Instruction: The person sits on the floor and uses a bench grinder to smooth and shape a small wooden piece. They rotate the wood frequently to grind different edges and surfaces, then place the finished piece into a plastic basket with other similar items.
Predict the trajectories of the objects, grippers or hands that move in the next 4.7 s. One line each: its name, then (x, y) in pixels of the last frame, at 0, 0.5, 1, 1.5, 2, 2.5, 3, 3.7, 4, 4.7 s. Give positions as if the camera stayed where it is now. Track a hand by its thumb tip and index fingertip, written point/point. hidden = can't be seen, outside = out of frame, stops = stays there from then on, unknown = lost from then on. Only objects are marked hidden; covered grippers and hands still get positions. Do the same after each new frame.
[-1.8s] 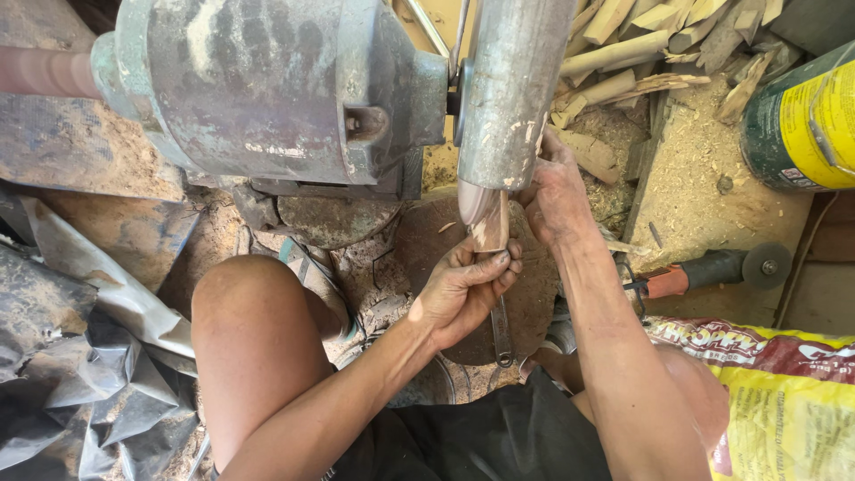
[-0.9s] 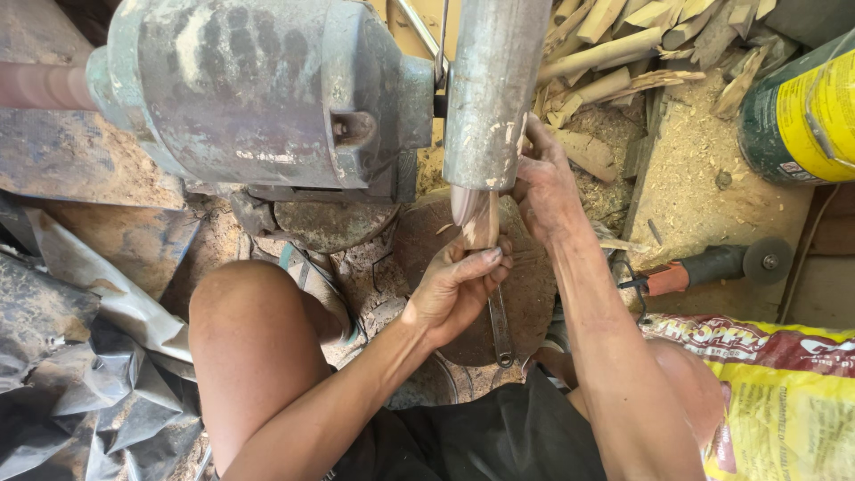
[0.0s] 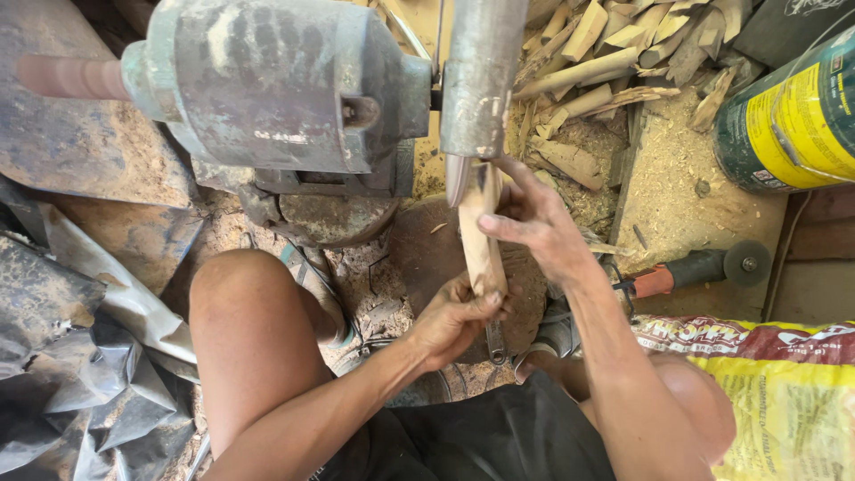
small curved wooden handle piece: (481, 230) (492, 229) (488, 230) (490, 220) (494, 209) (497, 202) (495, 201) (489, 219) (490, 222) (506, 228)
left hand: (502, 296)/(507, 276) (511, 301)/(507, 261) (513, 299)/(517, 264) (513, 283)/(512, 243) (502, 244)/(505, 223) (500, 223)/(507, 208) (501, 222)/(504, 203) (494, 255)/(506, 245) (506, 277)/(513, 255) (467, 250)/(464, 209)
right hand: (482, 229)/(488, 156) (500, 258)/(508, 154) (494, 252)/(495, 156) (496, 196)/(493, 153) (515, 156)/(516, 129) (516, 133)/(510, 114) (511, 137)/(509, 109) (490, 194)/(504, 120) (491, 228)/(497, 138) (541, 245)/(537, 186)

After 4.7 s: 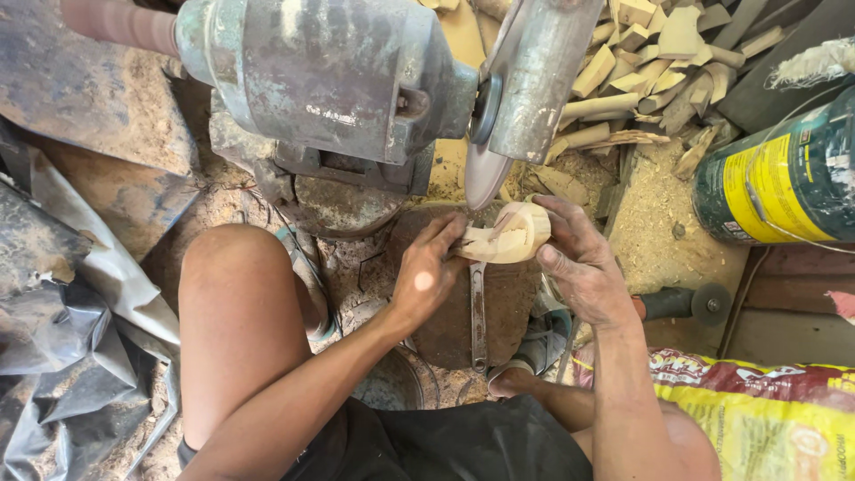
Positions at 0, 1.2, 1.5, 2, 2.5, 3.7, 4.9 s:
small curved wooden handle piece: (505, 237) (490, 222) (492, 219) (497, 229) (497, 235) (510, 258) (484, 259)
left hand: (463, 255)/(465, 216) (475, 254)/(473, 213) (488, 253)/(479, 213) (511, 274)/(498, 240) (518, 285)/(509, 260) (461, 285)/(464, 248) (455, 252)/(439, 216)
right hand: (541, 252)/(538, 201) (510, 227)/(507, 186) (510, 223)/(505, 182) (514, 204)/(507, 175) (512, 200)/(507, 178) (565, 234)/(549, 215) (532, 256)/(517, 274)

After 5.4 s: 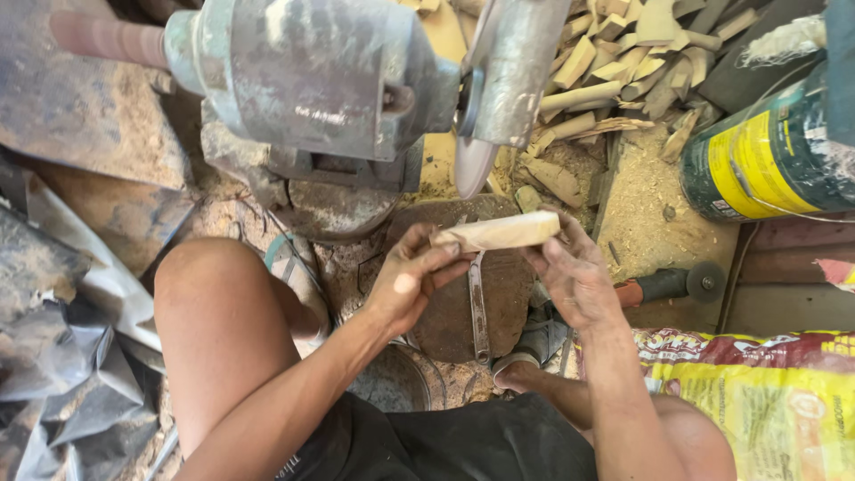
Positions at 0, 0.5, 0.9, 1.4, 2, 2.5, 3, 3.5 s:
small curved wooden handle piece: (498, 232) (498, 214) (480, 215) (488, 208) (489, 201) (489, 199) (488, 199) (485, 205)
left hand: (451, 248)/(444, 234) (492, 273)/(493, 251) (495, 250)/(496, 248) (500, 237)/(504, 230) (497, 216)/(502, 212) (497, 212)/(502, 203) (497, 230)/(500, 216) (488, 244)/(500, 242)
right hand: (548, 244)/(541, 208) (516, 212)/(532, 155) (497, 181)/(497, 144) (506, 166)/(505, 135) (507, 147)/(504, 124) (504, 142)/(504, 118) (500, 155)/(511, 119) (491, 184)/(506, 138)

